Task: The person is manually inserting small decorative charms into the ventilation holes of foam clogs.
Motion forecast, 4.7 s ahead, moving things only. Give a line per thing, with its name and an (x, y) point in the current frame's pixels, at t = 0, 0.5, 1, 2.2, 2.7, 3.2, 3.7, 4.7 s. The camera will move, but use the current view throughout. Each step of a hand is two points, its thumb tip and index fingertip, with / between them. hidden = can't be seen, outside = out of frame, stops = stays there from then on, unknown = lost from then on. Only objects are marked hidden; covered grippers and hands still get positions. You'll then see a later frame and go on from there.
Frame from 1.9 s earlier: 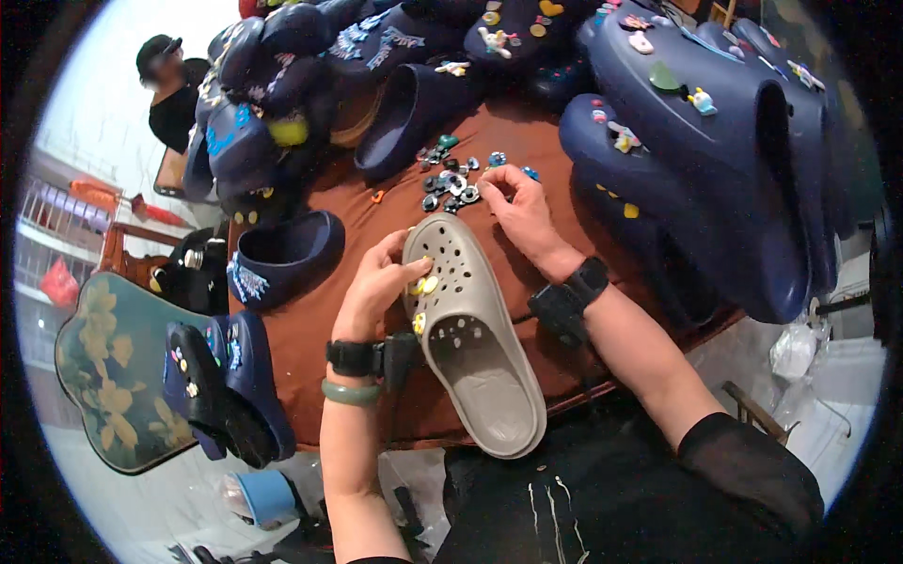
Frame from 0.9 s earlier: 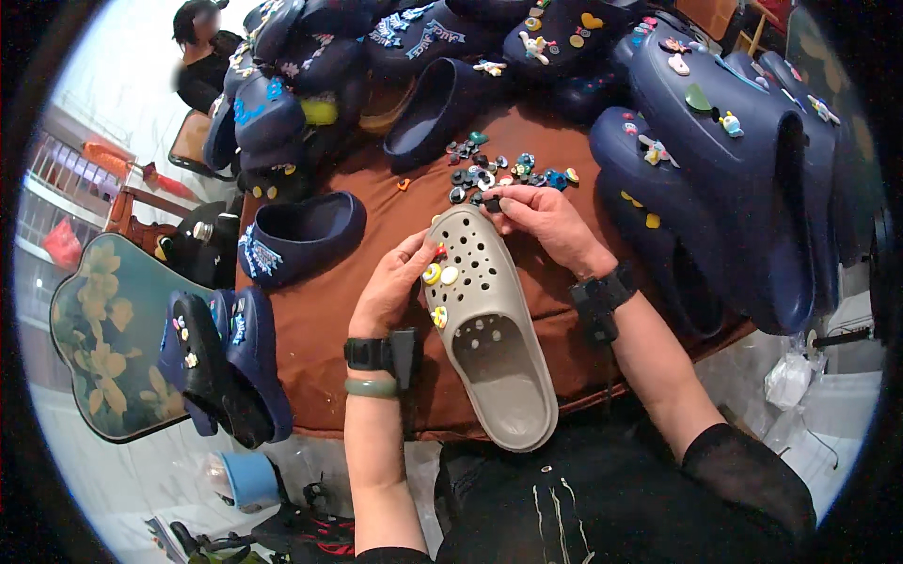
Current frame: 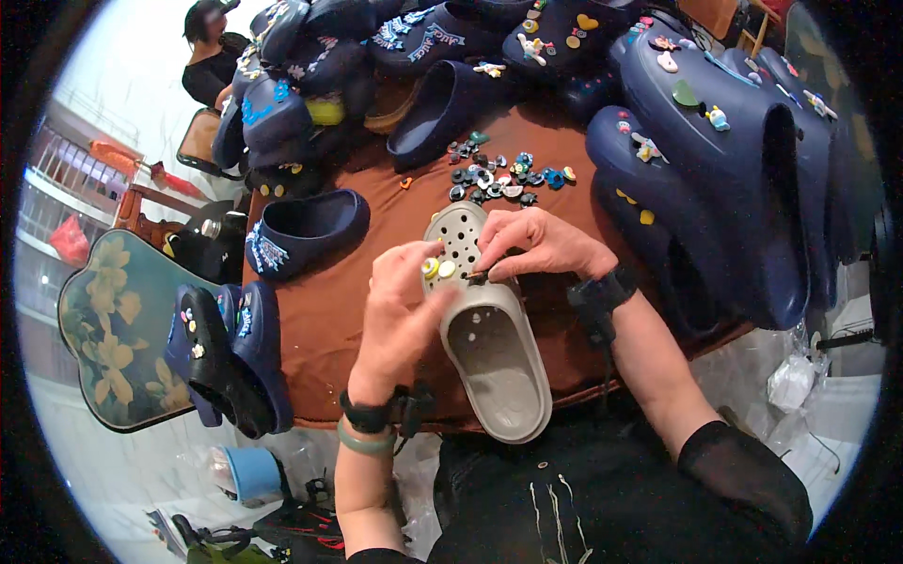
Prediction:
brown figure charm: (477, 278) (490, 275) (497, 278) (486, 284) (492, 290) (492, 287) stops
blue flower charm: (553, 178) (553, 178) (549, 178) (497, 211) (488, 223) (481, 243) (484, 256) (478, 254)
left hand: (454, 290)/(437, 248) (467, 308)/(479, 273) (468, 298)/(487, 279) (463, 317)/(475, 297) (469, 313)/(482, 301) (478, 324)/(478, 299) (473, 250)/(472, 254) (474, 254)/(461, 250)
right hand: (495, 281)/(481, 273) (498, 259)/(484, 265) (556, 193)/(553, 180) (501, 206)/(491, 206) (491, 216)/(481, 219) (485, 240)/(477, 237) (482, 247)/(481, 244) (512, 200)/(510, 192)

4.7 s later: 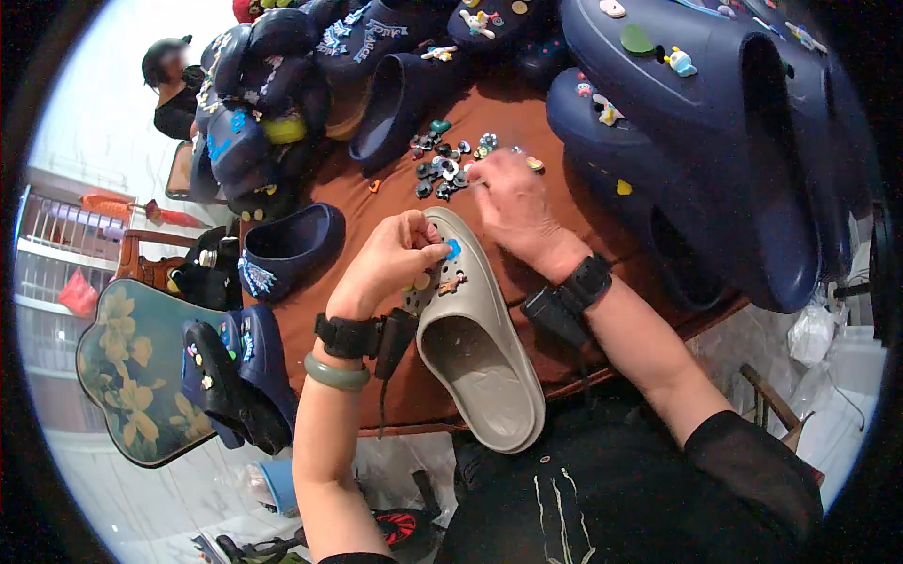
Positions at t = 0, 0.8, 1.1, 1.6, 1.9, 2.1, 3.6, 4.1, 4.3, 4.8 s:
gray-beige foam clog: (476, 327) (473, 326) (473, 326) (475, 327) (476, 328) (472, 327) (474, 329) (490, 322) stops
cream oval charm: hidden (451, 220) (423, 227) (434, 240) (435, 239) hidden (442, 247) (445, 246) (439, 249) (448, 250)
left hand: (448, 249)/(436, 246) (445, 228)/(456, 224) (424, 241)/(426, 226) (432, 263)/(436, 244) (433, 252)/(431, 261) (430, 234)/(431, 245) (437, 255)/(423, 213) (449, 250)/(423, 221) (436, 253)/(420, 220) (443, 255)/(417, 214)
right hand: (481, 186)/(477, 178) (443, 230)/(439, 212) (449, 213)/(441, 190) (454, 210)/(448, 193) (448, 224)/(444, 213) (449, 226)/(444, 216) (463, 266)/(457, 245) (463, 260)/(454, 237) stops

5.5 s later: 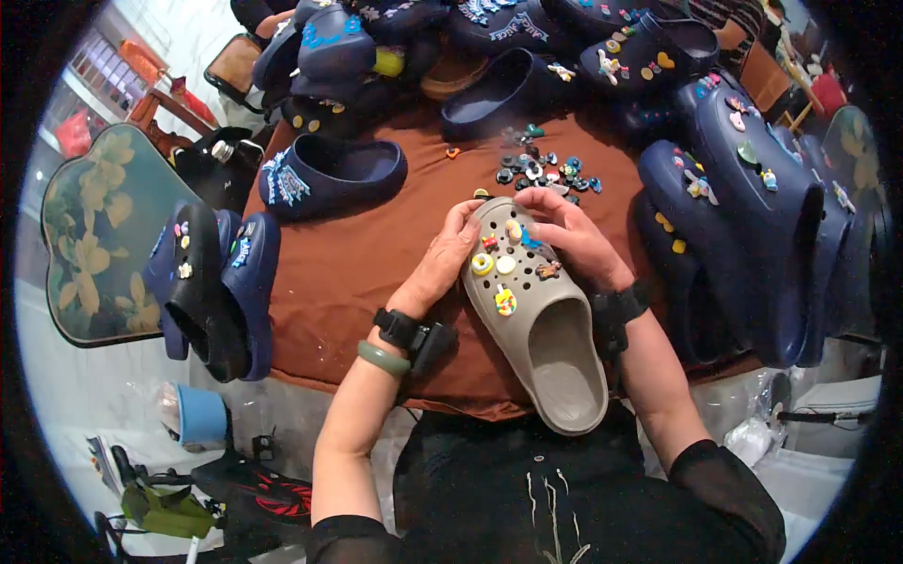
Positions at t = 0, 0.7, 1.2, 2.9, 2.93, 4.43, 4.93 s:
gray-beige foam clog: (536, 310) (545, 312) (543, 309) hidden hidden (784, 408) (784, 408)
blue flower charm: (529, 240) (544, 248) (547, 246) hidden hidden hidden hidden
left hand: (475, 219)/(482, 203) (510, 231)/(490, 197) (507, 230)/(489, 188) (433, 214)/(437, 217) (431, 214)/(435, 218) outside outside

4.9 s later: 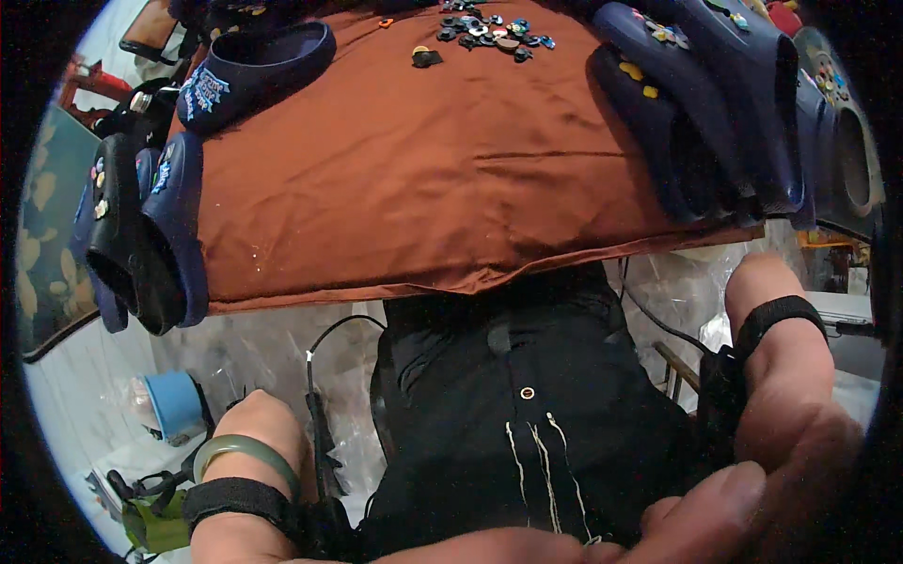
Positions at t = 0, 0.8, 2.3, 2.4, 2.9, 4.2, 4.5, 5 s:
black foam clog: (128, 231) (128, 231) (128, 231) (128, 231) (128, 231) (406, 198) (403, 200) (458, 195)
left hand: (443, 551)/(473, 516) outside/(477, 514) unknown

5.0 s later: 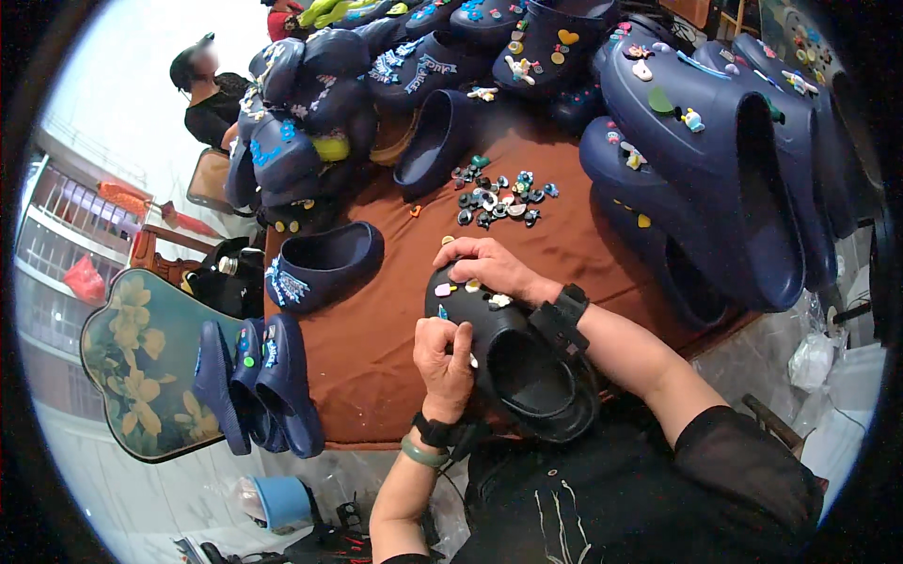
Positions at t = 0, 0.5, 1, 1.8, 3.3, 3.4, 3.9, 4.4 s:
white cartoon figure charm: (473, 361) (419, 328) (414, 305) (407, 269) (423, 240) stops
teal charm: (442, 312) (442, 312) (442, 312) (442, 312) (442, 312) (442, 312) (427, 290) hidden
left hand: (464, 325)/(458, 342) (397, 289)/(403, 305) (451, 281)/(434, 279) (403, 268)/(408, 253) (457, 270)/(454, 260) (442, 268)/(443, 264) (470, 282)/(440, 296) (454, 280)/(439, 283)
right hand: (451, 271)/(439, 268) (453, 265)/(439, 274) (455, 256)/(441, 264) (455, 247)/(442, 254) (471, 268)/(456, 250) (475, 270)/(460, 254) (470, 259)/(473, 260) (469, 261)/(470, 253)

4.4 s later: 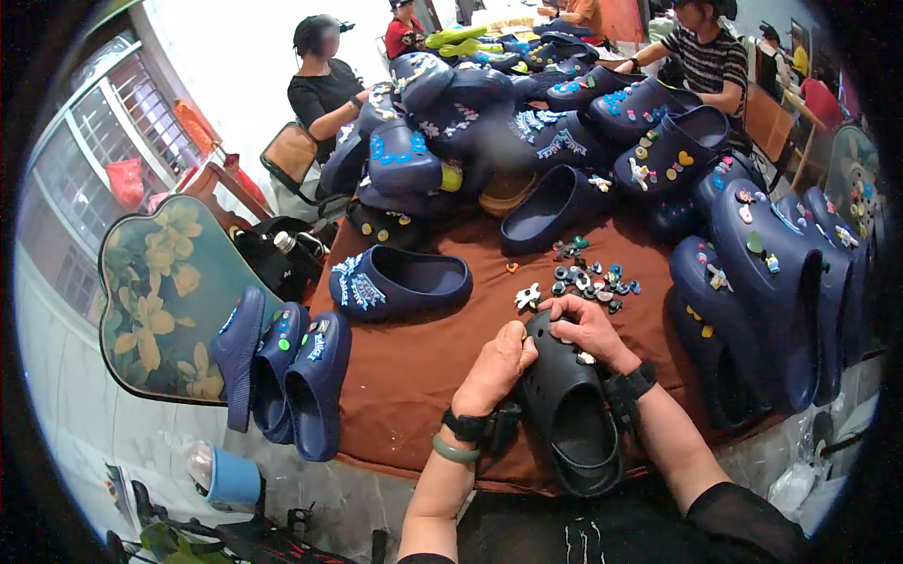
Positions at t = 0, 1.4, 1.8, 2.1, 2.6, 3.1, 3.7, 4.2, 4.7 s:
white and yellow round charm: (565, 348) (565, 348) (565, 348) (560, 343) (550, 335) hidden hidden hidden hidden
left hand: (533, 342)/(518, 340) (516, 323)/(521, 321) (506, 318)/(513, 315) (505, 318)/(514, 313) (491, 306)/(504, 330) (504, 319)/(513, 347) (505, 317)/(515, 344) stops
right hand: (552, 329)/(555, 322) (555, 327)/(541, 323) (573, 295)/(558, 308) (557, 338)/(536, 328) (552, 332)/(544, 336) (542, 354)/(552, 345) (543, 341)/(567, 336) (560, 336)/(577, 341) (572, 361)/(582, 345)

